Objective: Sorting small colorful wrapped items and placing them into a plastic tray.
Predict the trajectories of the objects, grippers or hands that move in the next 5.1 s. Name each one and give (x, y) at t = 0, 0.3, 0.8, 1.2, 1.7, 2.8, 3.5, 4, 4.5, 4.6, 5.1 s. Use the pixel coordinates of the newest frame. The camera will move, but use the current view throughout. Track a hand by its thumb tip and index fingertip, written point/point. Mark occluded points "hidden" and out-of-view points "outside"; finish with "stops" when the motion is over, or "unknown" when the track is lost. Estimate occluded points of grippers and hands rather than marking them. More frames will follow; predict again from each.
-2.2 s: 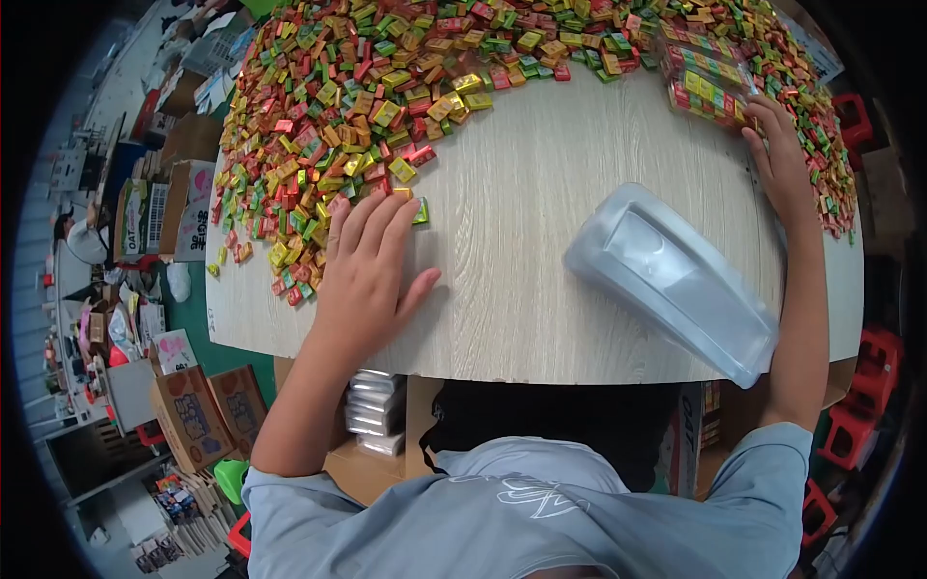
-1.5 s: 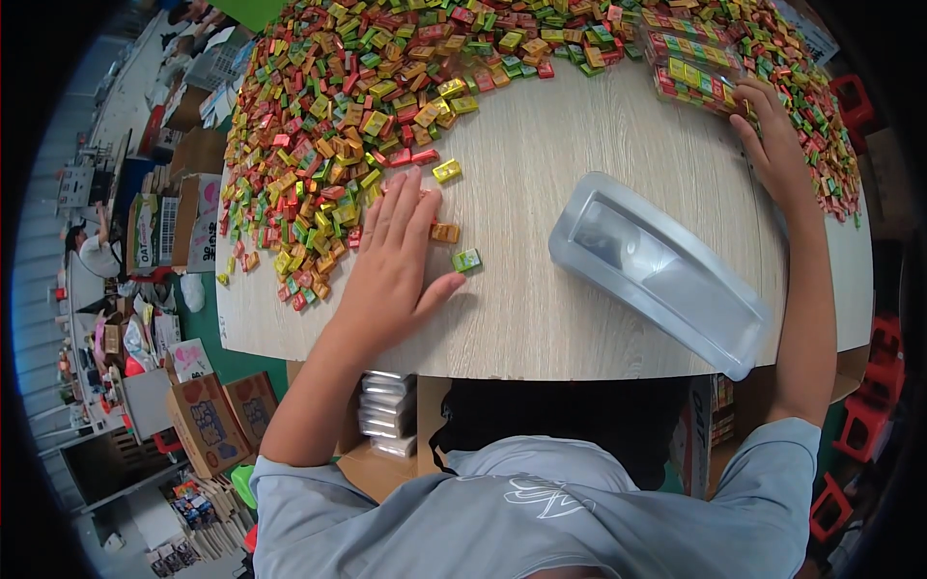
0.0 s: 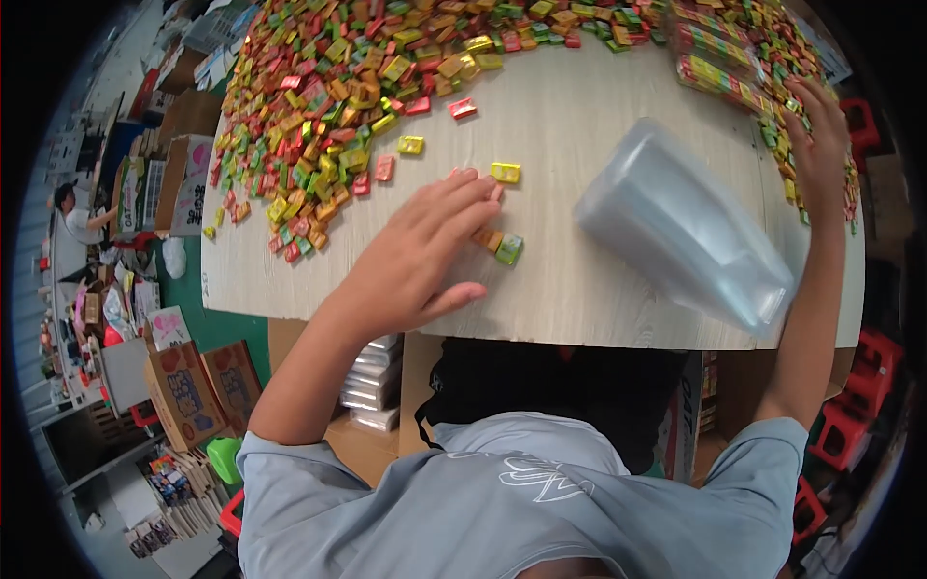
green wrapped candy: (510, 249) (510, 249) (512, 247) (525, 229) (499, 246) (471, 269) stops
orange wrapped candy: (488, 239) (493, 235) (493, 235) (493, 235) (480, 245) (456, 273) (456, 273) (456, 273) (443, 275) stops
red wrapped candy: hidden (475, 215) (457, 221) (463, 248) (459, 253) (441, 276) (441, 276) (441, 276) (429, 280) stops
red wrapped candy: hidden (448, 232) (448, 243) (449, 252) (449, 263) (397, 286) (400, 280) (422, 291) (404, 291) (401, 291) (385, 291)
yellow wrapped candy: (505, 172) (505, 172) (505, 172) (505, 172) (505, 172) hidden hidden (497, 179) (516, 217) (514, 217) (409, 290)
pink wrapped candy: hidden (494, 185) (494, 185) (494, 185) (494, 185) (461, 217) (474, 216) (497, 264) stops
left hand: (488, 290)/(493, 201) (455, 269)/(447, 205) (469, 266)/(462, 225) (470, 261)/(462, 236) (467, 262)/(463, 226) (405, 298)/(389, 249) (412, 292)/(394, 246) (443, 295)/(431, 246) (443, 286)/(432, 259) (437, 290)/(425, 262) (392, 306)/(372, 278)
right hand: (789, 104)/(791, 78) (731, 479)/(726, 451) (534, 248)/(528, 226) (529, 235)/(525, 217) (503, 259)/(479, 224) (483, 224)/(479, 212) (482, 212)/(491, 203) (504, 185)/(503, 172) (527, 233)/(511, 201) (522, 226)/(491, 188) (420, 302)/(381, 278)

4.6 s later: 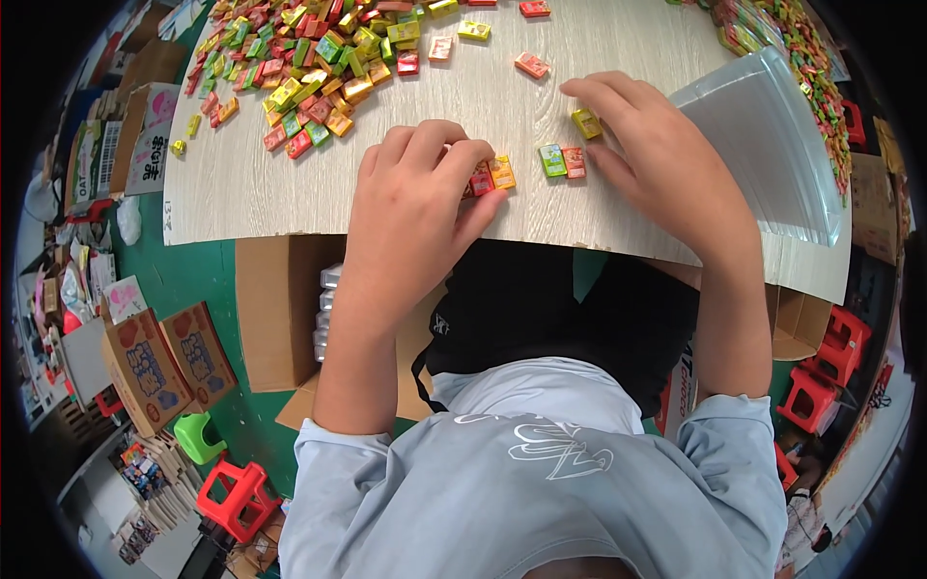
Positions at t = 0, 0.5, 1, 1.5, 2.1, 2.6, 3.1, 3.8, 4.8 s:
stack of clear plastic trays: (765, 145) (765, 145) (765, 145) (765, 145) (765, 145) (765, 145) (765, 145) (752, 151) (777, 168)
clear plastic tray: hidden hidden hidden hidden hidden (731, 114) (731, 114) (701, 123) (736, 154)
green wrapped candy: (552, 161) (552, 161) (552, 161) (546, 155) (549, 171) hidden hidden (781, 174) (813, 198)
orange wrapped candy: (501, 172) (502, 174) (503, 175) (503, 175) (508, 174) (498, 175) (809, 149) (770, 132) (794, 153)
red wrapped candy: (481, 178) (481, 179) (481, 180) (481, 180) (487, 180) (477, 176) (799, 126) (761, 110) (788, 129)
red wrapped candy: (445, 190) (421, 192) (440, 196) (443, 197) (446, 198) hidden hidden hidden hidden
yellow wrapped candy: (585, 122) (462, 185) (460, 189) (463, 189) (465, 188) (455, 179) hidden hidden (754, 104)
pink wrapped candy: (574, 162) (574, 162) (574, 162) (571, 157) hidden hidden hidden hidden (809, 219)
pink wrapped candy: (532, 65) (532, 65) (516, 86) (528, 172) (527, 172) hidden hidden (768, 152) (797, 177)
left hand: (489, 192)/(483, 155) (427, 211)/(407, 173) (470, 214)/(450, 160) (486, 201)/(480, 148) (479, 206)/(475, 162) (477, 193)/(477, 154) (733, 122)/(790, 92) (725, 138)/(749, 84) (755, 119)/(795, 97)
right hand: (597, 130)/(575, 84) (477, 200)/(439, 162) (544, 86)/(529, 68) (553, 169)/(542, 144) (539, 189)/(528, 155) (523, 188)/(522, 166) (801, 208)/(834, 169) (759, 226)/(800, 175) (780, 196)/(802, 188)

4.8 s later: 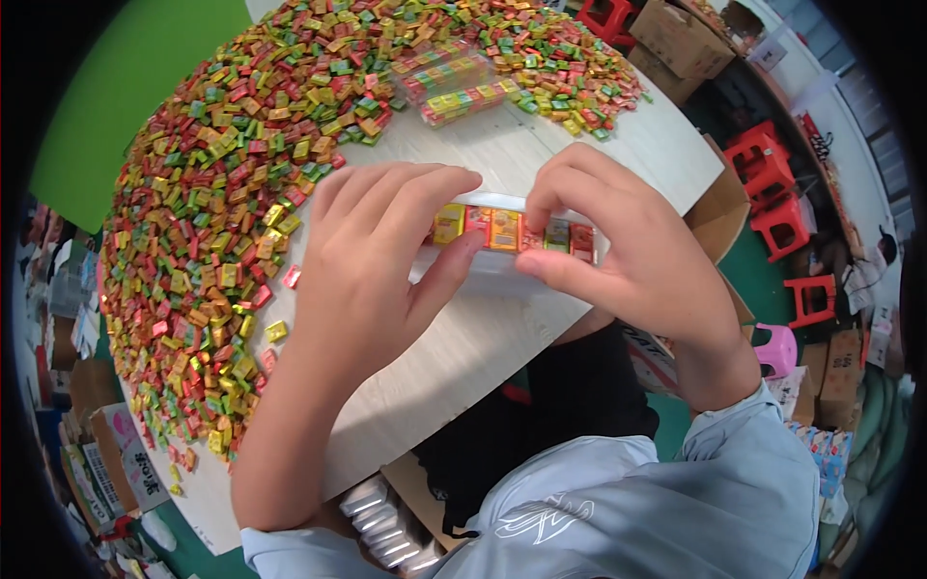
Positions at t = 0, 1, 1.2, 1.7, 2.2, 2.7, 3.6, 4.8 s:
stack of clear plastic trays: (503, 261) (489, 234) (487, 237) (499, 243) (493, 255) stops
clear plastic tray: (503, 230) (532, 160) (503, 96) (468, 104) (450, 107) (445, 103) (443, 97) (453, 91)
clear plastic tray: hidden (479, 227) (481, 230) (491, 235) (503, 235) stops
orange wrapped candy: (504, 230) (546, 149) hidden hidden hidden hidden hidden hidden
red wrapped candy: (478, 224) (514, 154) hidden hidden hidden hidden hidden hidden
yellow wrapped candy: (449, 223) (492, 161) hidden hidden hidden hidden hidden hidden
left hand: (458, 237)/(462, 180) (482, 290)/(388, 134) (444, 291)/(383, 146) (474, 326)/(433, 180) (356, 177)/(352, 163) (422, 140)/(384, 147) (424, 125)/(384, 141) (253, 258)/(241, 264)
right hand: (532, 267)/(549, 229) (582, 170)/(587, 142) (536, 102)/(526, 81) (495, 107)/(487, 87) (478, 104)/(475, 82) (485, 108)/(485, 60) (477, 109)/(482, 61) (490, 73)/(485, 44)

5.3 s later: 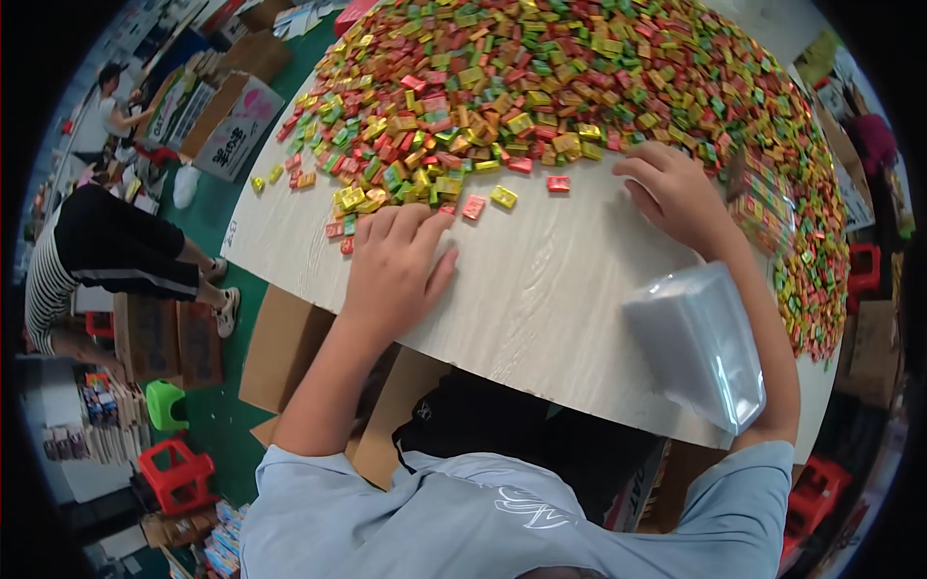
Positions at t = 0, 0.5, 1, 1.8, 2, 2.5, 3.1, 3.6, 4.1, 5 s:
red wrapped candy: (446, 211) (444, 215) (512, 222) (617, 240) (619, 240) (619, 240) (619, 240) (619, 240) (619, 240) (611, 242)
pink wrapped candy: (474, 208) (474, 208) (487, 206) (631, 245) (633, 246) (633, 246) (633, 246) (633, 246) (633, 246) (623, 245)
yellow wrapped candy: (503, 197) (503, 197) (502, 201) (641, 250) (646, 251) (646, 251) (646, 251) (646, 251) (646, 251) (636, 248)
red wrapped candy: (558, 184) (525, 184) (578, 212) (654, 258) (657, 256) (657, 256) (657, 256) (657, 256) (657, 256) (649, 252)
orange wrapped candy: hidden hidden hidden hidden hidden (578, 178) (591, 188) (604, 184) (641, 201) (668, 268)
orange wrapped candy: hidden hidden hidden hidden hidden (550, 157) (576, 176) (585, 192) (627, 202) (658, 260)
green wrapped candy: hidden hidden hidden (538, 176) (542, 181) (550, 195) (553, 199) hidden hidden hidden
left hand: (447, 255)/(446, 217) (455, 260)/(451, 213) (487, 265)/(487, 215) (592, 261)/(603, 242) (555, 202)/(556, 181) (533, 199)/(544, 179) (555, 211)/(566, 171) (563, 217)/(577, 183) (568, 222)/(590, 192) (601, 258)/(625, 225)
right hand: (637, 188)/(625, 175) (542, 200)/(538, 187) (521, 214)/(515, 199) (639, 266)/(645, 249) (630, 218)/(633, 200) (611, 191)/(605, 179) (619, 199)/(613, 187) (601, 195)/(588, 165) (635, 213)/(631, 189) (649, 278)/(649, 244)

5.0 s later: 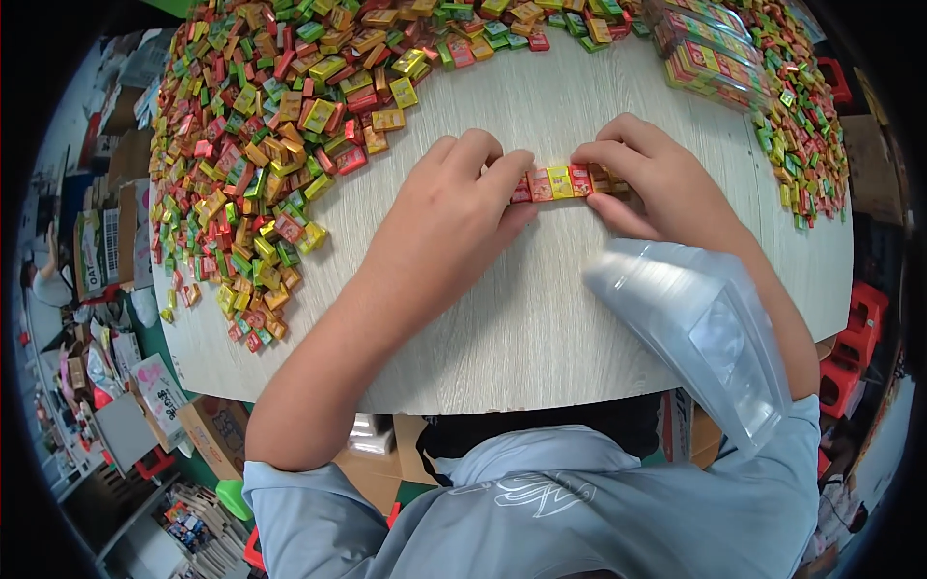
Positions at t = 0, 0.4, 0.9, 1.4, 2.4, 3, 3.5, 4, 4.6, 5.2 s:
stack of clear plastic trays: (692, 336) (692, 336) (692, 336) (680, 353) (679, 349) (672, 354) (699, 368) (727, 389) (703, 364) (703, 364)
clear plastic tray: (724, 347) (724, 347) (724, 347) (729, 354) (731, 360) (734, 373) (735, 384) (790, 372) (717, 133) (713, 125)
red wrapped candy: (520, 188) (592, 191) (823, 241) (735, 355) (735, 351) (730, 377) (713, 388) hidden hidden hidden
pink wrapped candy: (539, 185) (548, 172) (832, 258) (744, 367) (742, 370) (743, 389) (731, 392) hidden hidden hidden
yellow wrapped candy: (559, 181) (569, 170) (839, 277) (751, 381) (749, 386) (754, 398) (745, 400) hidden hidden hidden
red wrapped candy: (579, 178) (590, 170) (851, 309) (758, 398) (759, 404) hidden hidden hidden hidden hidden
orange wrapped candy: (617, 182) (697, 214) (833, 301) (751, 397) (759, 411) hidden hidden hidden hidden hidden
orange wrapped candy: (598, 178) (604, 171) (814, 264) (743, 377) (751, 394) hidden hidden hidden hidden hidden
green wrapped candy: hidden hidden hidden hidden (688, 294) (683, 323) (688, 350) (745, 331) (682, 118) (678, 113)
left hand: (520, 209)/(532, 154) (539, 187)/(540, 160) (689, 164)/(788, 142) (651, 312)/(735, 295) (674, 311)/(725, 255) (680, 355)/(729, 301) (684, 400)/(738, 339) (700, 436)/(787, 288) (482, 182)/(460, 104) (469, 170)/(432, 88)
right hand: (598, 200)/(580, 157) (603, 184)/(590, 149) (801, 332)/(829, 239) (719, 398)/(772, 367) (715, 399)/(769, 347) (715, 401)/(748, 374) (729, 399)/(771, 382) (783, 408)/(822, 396) (730, 152)/(735, 135) (729, 157)/(733, 130)

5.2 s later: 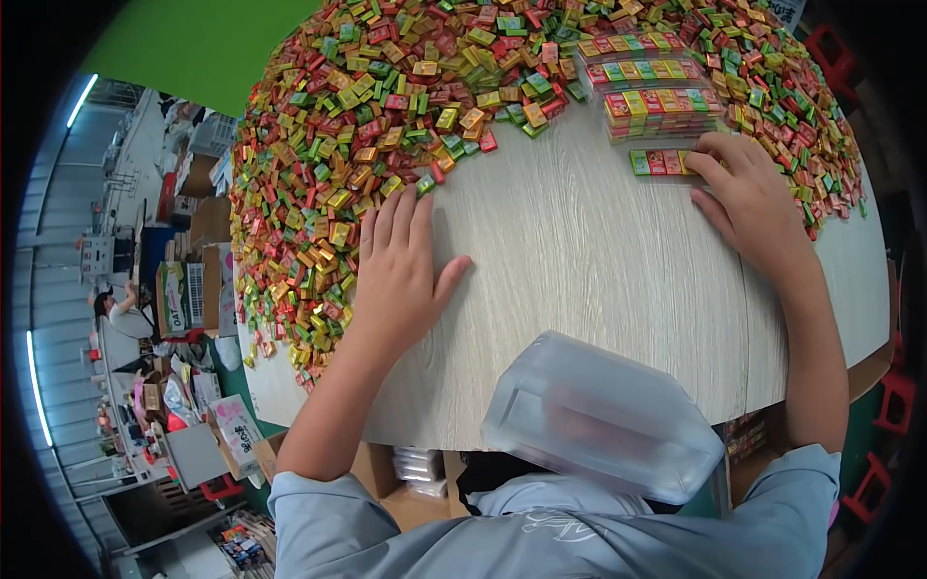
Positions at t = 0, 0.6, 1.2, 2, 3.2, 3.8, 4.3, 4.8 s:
green wrapped candy: hidden hidden hidden (444, 292) (469, 295) stops
orange wrapped candy: hidden hidden hidden (431, 298) (462, 299) stops
yellow wrapped candy: hidden hidden hidden (424, 131) (453, 296) stops
pink wrapped candy: hidden hidden hidden hidden (521, 225) (528, 246) (522, 253) (522, 262)
green wrapped candy: hidden hidden hidden hidden (484, 175) (504, 191) (508, 243) (527, 262)
left hand: (461, 257)/(421, 197) (495, 237)/(456, 169) (496, 234)/(464, 162) (476, 391)/(461, 311) (489, 384)/(478, 310) (410, 276)/(388, 237) (440, 345)/(426, 307) (462, 336)/(440, 297)
right hand: (704, 190)/(700, 160) (703, 194)/(695, 166) (702, 201)/(692, 169) (468, 157)/(465, 127) (524, 250)/(521, 227) (528, 182)/(513, 169) (534, 251)/(506, 228) (537, 284)/(506, 253)

